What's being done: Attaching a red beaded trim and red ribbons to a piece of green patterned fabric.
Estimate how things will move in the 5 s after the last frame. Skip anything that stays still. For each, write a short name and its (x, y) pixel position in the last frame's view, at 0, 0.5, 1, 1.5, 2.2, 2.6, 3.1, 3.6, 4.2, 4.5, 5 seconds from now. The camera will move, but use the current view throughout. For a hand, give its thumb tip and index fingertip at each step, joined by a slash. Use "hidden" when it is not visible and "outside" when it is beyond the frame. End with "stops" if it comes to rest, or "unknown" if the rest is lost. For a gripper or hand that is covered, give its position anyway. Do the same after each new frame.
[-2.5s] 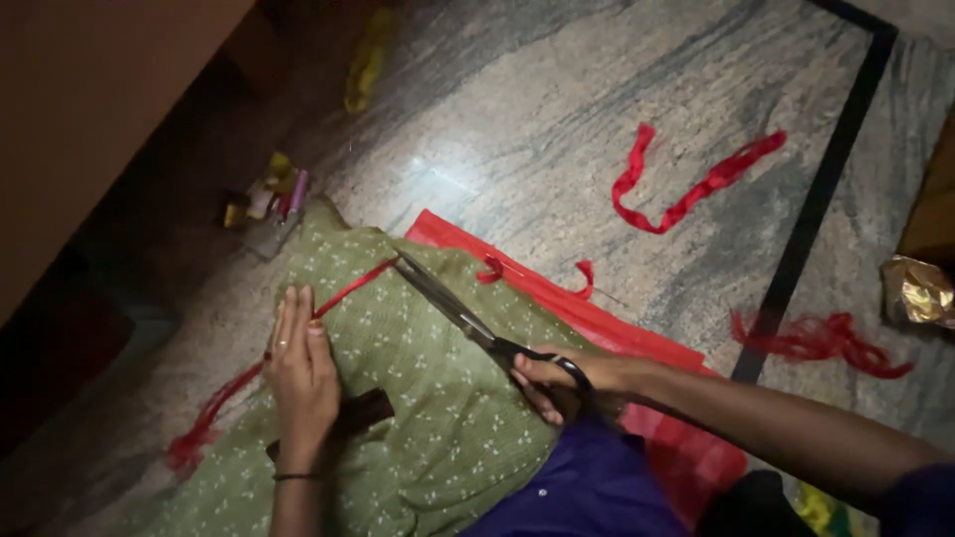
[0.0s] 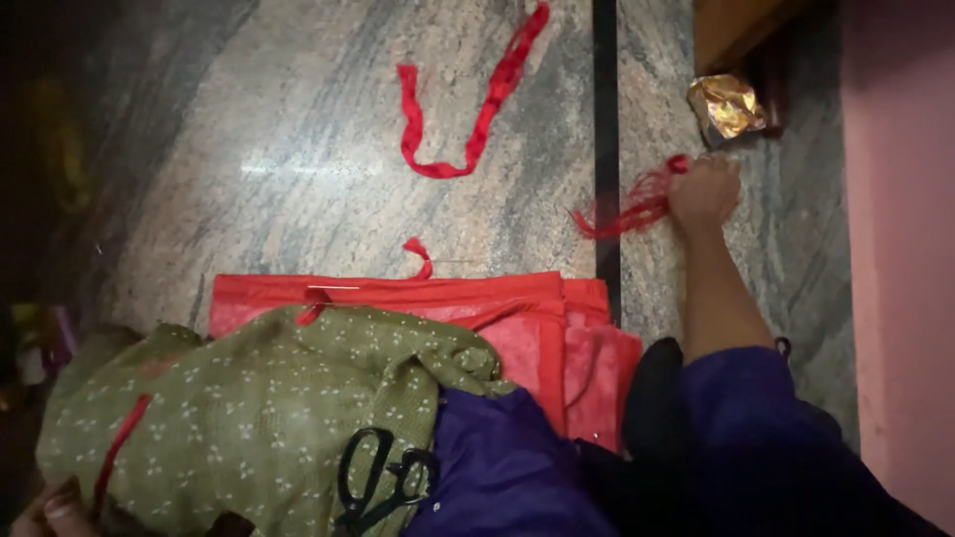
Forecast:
red silk thread bundle: (642, 206) (551, 166) (284, 469) outside outside outside outside outside outside outside outside
left hand: (18, 469)/(28, 459) (126, 510)/(126, 495) (247, 490)/(198, 424) outside outside/(147, 524) outside outside outside outside outside outside
right hand: (682, 173)/(701, 165) (553, 159)/(554, 140) (213, 497)/(211, 475) outside outside outside outside outside outside outside outside

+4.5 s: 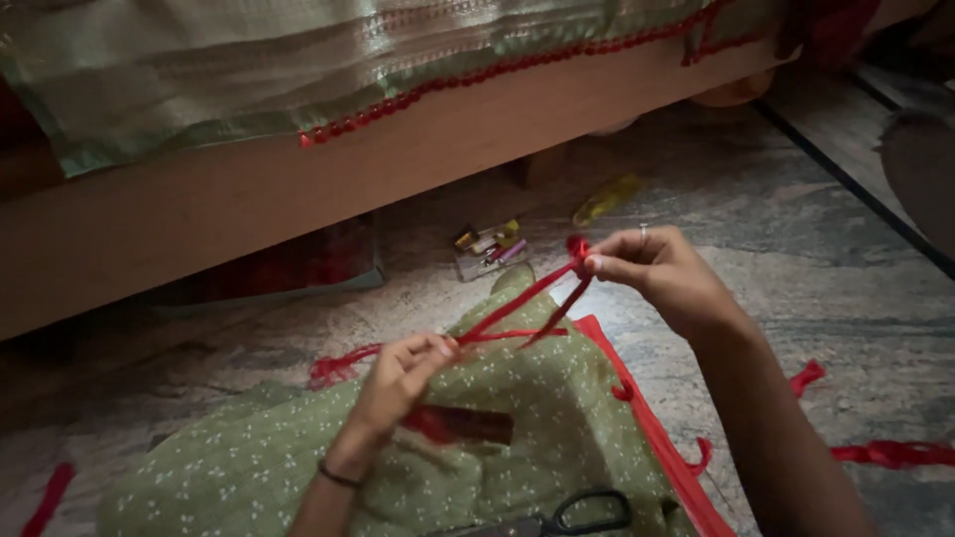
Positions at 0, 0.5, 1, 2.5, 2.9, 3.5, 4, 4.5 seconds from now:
red silk thread bundle: (537, 289) (458, 323) (490, 303) (515, 383) (548, 378) (495, 374) (510, 374) (515, 370)
left hand: (450, 351)/(460, 364) (334, 279)/(340, 284) (304, 304)/(305, 294) (433, 355)/(429, 342) (423, 364)/(422, 348) (437, 356)/(436, 353) (522, 378)/(523, 375) (526, 368)/(533, 364)
right hand: (591, 261)/(585, 265) (561, 330)/(542, 326) (669, 283)/(659, 294) (620, 394)/(608, 397) (714, 377)/(710, 372) (555, 378)/(557, 365) (569, 357)/(570, 347) (550, 373)/(547, 359)

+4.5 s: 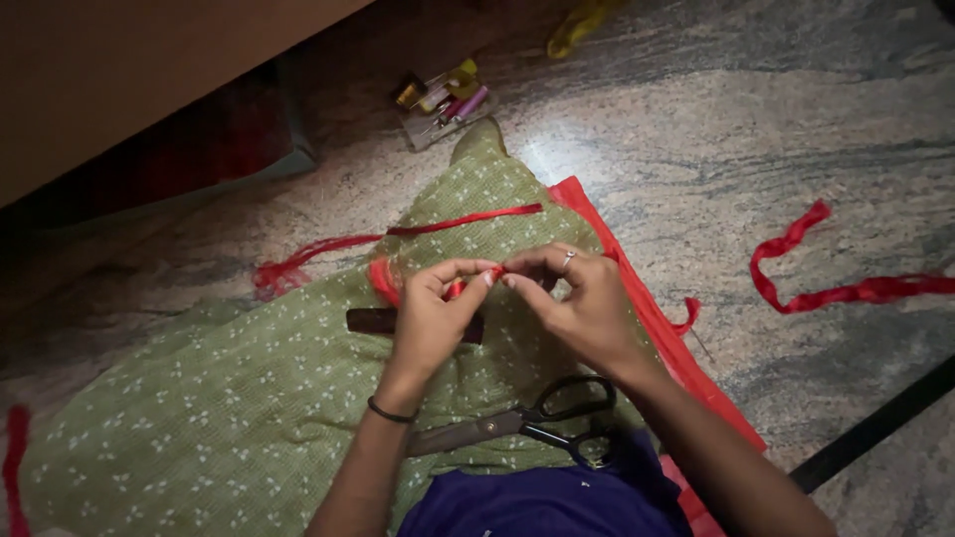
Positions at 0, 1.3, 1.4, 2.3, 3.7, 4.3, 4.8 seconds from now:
red silk thread bundle: (475, 280) (440, 238) (432, 236) (463, 257) (425, 287) (379, 264) (405, 269)
needle with red thread tuft: (612, 270) (612, 270) (596, 273) (582, 191) (504, 214) (556, 212) (604, 214)
left hand: (488, 275)/(497, 268) (409, 239)/(415, 236) (392, 236)/(398, 232) (436, 255)/(440, 258) (371, 248)/(379, 233) (240, 233)/(228, 211) (272, 218)/(267, 195)
right hand: (514, 281)/(510, 264) (493, 366)/(485, 349) (571, 282)/(568, 267) (568, 210)/(565, 195) (507, 233)/(499, 222) (574, 229)/(574, 224) (588, 235)/(584, 222)

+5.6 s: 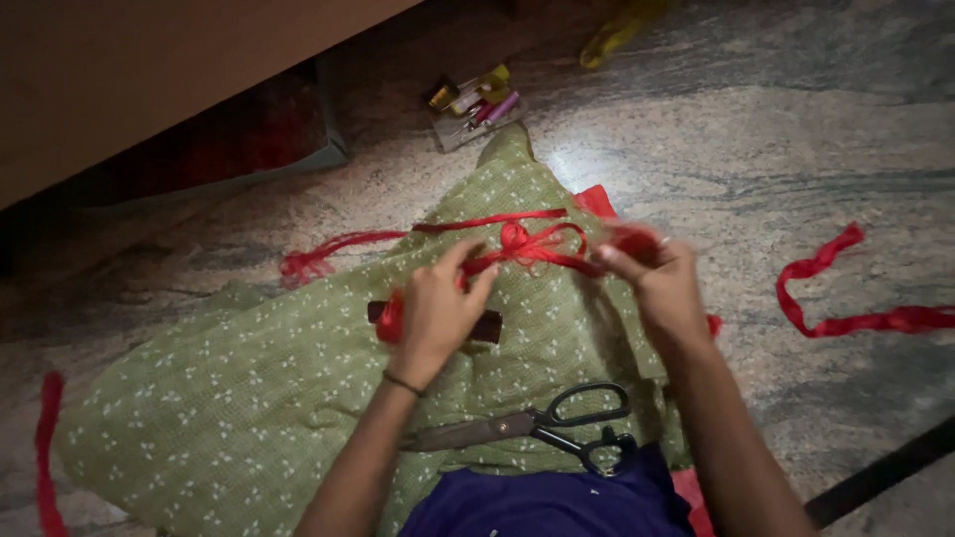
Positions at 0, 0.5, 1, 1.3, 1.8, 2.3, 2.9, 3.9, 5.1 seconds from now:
needle with red thread tuft: (624, 243) (514, 280) (516, 282) (518, 280) (524, 283) (515, 274) (512, 273) (520, 290) (523, 288)
left hand: (489, 269)/(479, 245) (477, 270)/(485, 259) (484, 264)/(490, 252) (482, 266)/(489, 256) (493, 281)/(500, 269) (508, 282)/(515, 273) (494, 286)/(504, 284) (483, 282)/(492, 275) (492, 282)/(496, 274)
right hand: (607, 252)/(606, 235) (529, 289)/(532, 283) (523, 292)/(534, 290) (525, 294)/(536, 291) (528, 290)/(539, 290) (526, 285)/(537, 282) (527, 279)/(534, 256) (531, 302)/(541, 297) (526, 299)/(543, 301)

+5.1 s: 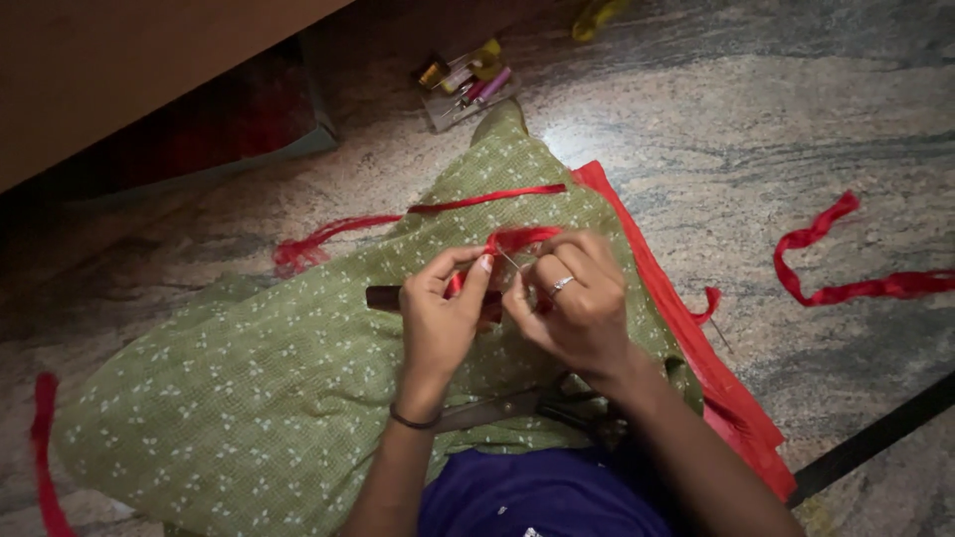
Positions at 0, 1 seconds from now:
left hand: (485, 262)/(489, 253) (468, 252)/(473, 245)

